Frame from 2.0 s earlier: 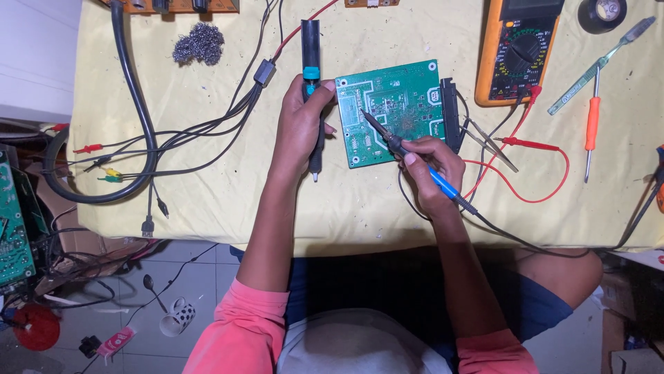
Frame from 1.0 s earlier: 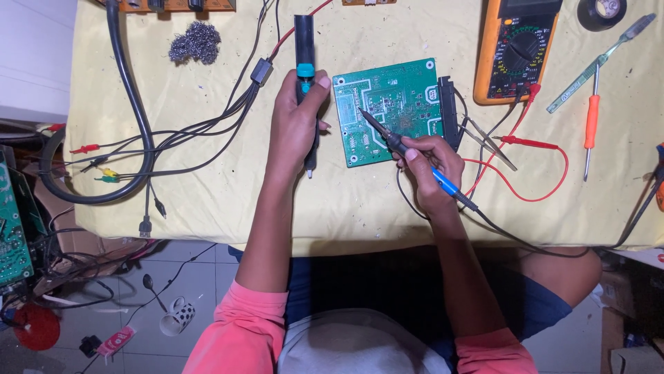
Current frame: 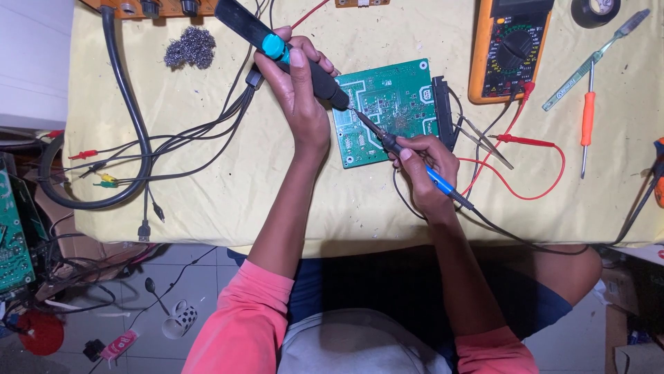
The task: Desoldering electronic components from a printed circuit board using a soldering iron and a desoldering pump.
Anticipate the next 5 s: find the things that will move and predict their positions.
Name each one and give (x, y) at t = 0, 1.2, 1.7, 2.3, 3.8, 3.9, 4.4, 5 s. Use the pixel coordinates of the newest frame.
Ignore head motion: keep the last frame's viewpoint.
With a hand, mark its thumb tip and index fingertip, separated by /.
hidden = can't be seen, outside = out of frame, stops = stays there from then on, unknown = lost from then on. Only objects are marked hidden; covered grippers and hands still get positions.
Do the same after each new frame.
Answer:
black and teal desoldering pump: (288, 60) (312, 64) (310, 61) (256, 100) (312, 111) (312, 109) (311, 111) (281, 63)
left hand: (295, 54)/(290, 31) (329, 63)/(320, 37) (328, 60)/(320, 32) (218, 79)/(264, 98) (334, 92)/(332, 104) (335, 93)/(332, 105) (334, 93)/(331, 104) (282, 53)/(266, 15)
right hand: (406, 155)/(399, 146) (405, 155)/(399, 147) (421, 149)/(413, 137) (415, 151)/(407, 140) (408, 150)/(400, 144) stops

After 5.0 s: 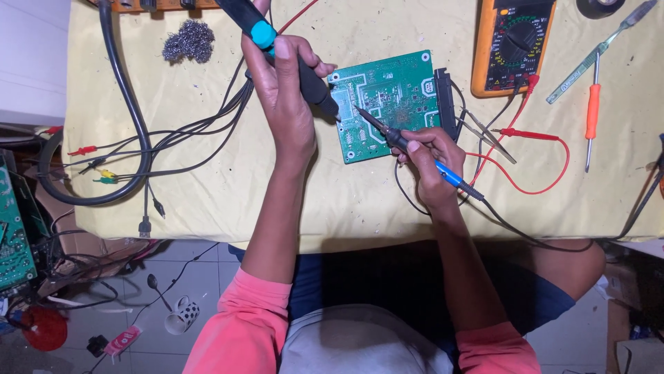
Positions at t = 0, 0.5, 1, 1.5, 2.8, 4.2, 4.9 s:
black and teal desoldering pump: (282, 55) (291, 54) (298, 55) (316, 47) (316, 106) (318, 108) (294, 92)
left hand: (283, 44)/(267, 4) (294, 50)/(285, 15) (307, 51)/(296, 17) (328, 51)/(329, 22) (339, 89)/(336, 96) (338, 92)/(336, 98) (307, 67)/(299, 57)

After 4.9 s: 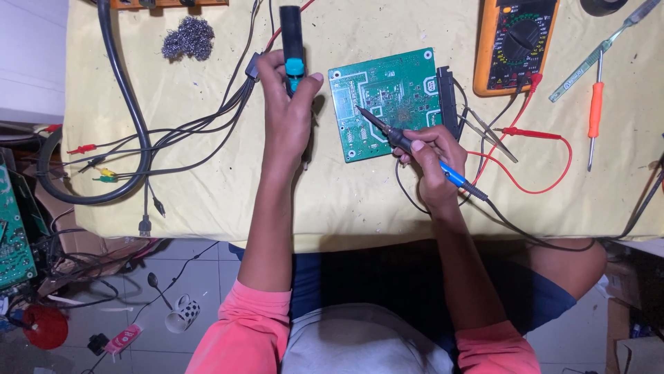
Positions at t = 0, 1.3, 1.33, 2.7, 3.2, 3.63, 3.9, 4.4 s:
blue-handled soldering iron: (423, 154) (426, 152) (426, 152) (430, 153) (434, 154) (447, 159) (445, 159) (432, 155)
black and teal desoldering pump: (297, 86) (306, 51) (309, 52) (275, 97) (324, 112) (323, 110) (323, 109) (323, 103)
green circuit board: (390, 104) (390, 104) (390, 104) (390, 104) (393, 105) (406, 105) (407, 104) (399, 100)
left hand: (310, 60)/(301, 49) (316, 52)/(312, 19) (318, 52)/(315, 20) (262, 80)/(280, 55) (348, 102)/(341, 88) (355, 108)/(351, 85) (355, 106)/(349, 83) (350, 97)/(344, 84)
right hand: (419, 147)/(410, 141) (421, 145)/(412, 137) (421, 144)/(412, 137) (429, 144)/(419, 137) (434, 144)/(425, 136) (452, 154)/(443, 144) (448, 152)/(439, 143) (432, 148)/(422, 137)

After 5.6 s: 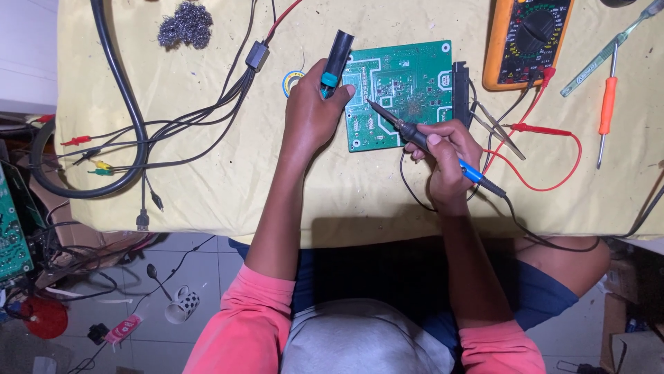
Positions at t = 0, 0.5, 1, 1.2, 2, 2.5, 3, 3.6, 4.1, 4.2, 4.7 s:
black and teal desoldering pump: (324, 98) (323, 98) (324, 99) (324, 100) (322, 98) (323, 98) (303, 68) (303, 35) (313, 33) (314, 34) (372, 58)
left hand: (349, 92)/(345, 81) (349, 92)/(346, 79) (348, 93)/(346, 76) (348, 93)/(346, 76) (348, 93)/(347, 74) (349, 92)/(347, 77) (320, 62)/(307, 35) (309, 33)/(299, 1) (322, 33)/outside (324, 33)/outside (387, 68)/(373, 21)
right hand: (435, 142)/(423, 133) (436, 143)/(423, 134) (425, 153)/(416, 140) (422, 156)/(414, 142) (419, 159)/(411, 144) (416, 159)/(409, 144) (420, 157)/(412, 143) stops

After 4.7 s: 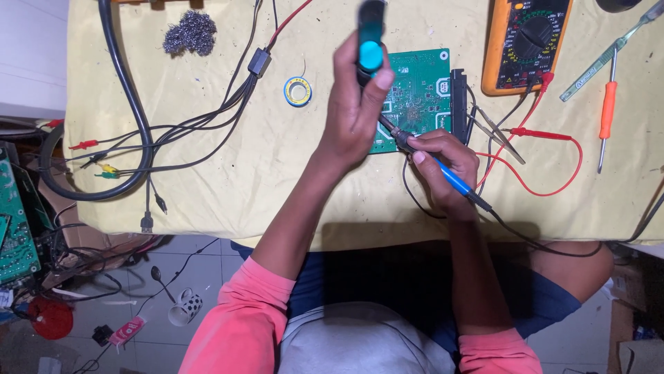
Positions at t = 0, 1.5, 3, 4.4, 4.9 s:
blue-handled soldering iron: (428, 159) (548, 143) outside outside outside
black and teal desoldering pump: (369, 64) (302, 110) (292, 164) (637, 103) (621, 104)
green circuit board: (403, 101) (403, 101) (403, 101) (409, 96) (420, 98)
small orange screwdriver: (607, 110) (607, 110) (607, 110) (607, 110) (619, 87)
left hand: (383, 74)/(370, 29) (289, 66)/(304, 63) (284, 141)/(297, 119) (358, 66)/(360, 62) (361, 60)/(371, 51)
right hand: (418, 157)/(410, 147) (535, 142)/(559, 117) outside (560, 102)/(579, 105) (619, 95)/(623, 99)

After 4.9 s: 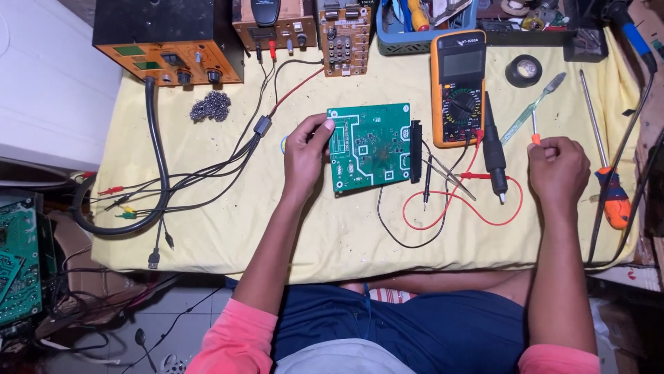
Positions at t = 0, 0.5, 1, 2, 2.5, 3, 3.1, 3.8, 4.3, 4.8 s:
green circuit board: (372, 148) (382, 128) (401, 146) (379, 133) (353, 135) (347, 137) (349, 137) (353, 140) (353, 139) (348, 137)
small orange screwdriver: (536, 143) (475, 158) (451, 162) (442, 180) (438, 187) (426, 188) (425, 186) (423, 183) (422, 181) (418, 178)
left hand: (330, 125)/(338, 120) (388, 131)/(391, 119) (415, 194)/(414, 154) (329, 149)/(341, 144) (335, 143)/(337, 139) (333, 148)/(335, 143) (334, 149)/(336, 144) (337, 151)/(339, 148) (330, 143)/(336, 141) (323, 142)/(331, 140)
right hand: (538, 149)/(543, 152) (481, 150)/(475, 139) (434, 159)/(434, 165) (420, 178)/(411, 174) (430, 188)/(416, 172) (418, 191)/(415, 184) (417, 191)/(415, 184) (415, 188)/(417, 184) (414, 185)/(423, 193) (422, 185)/(426, 191)

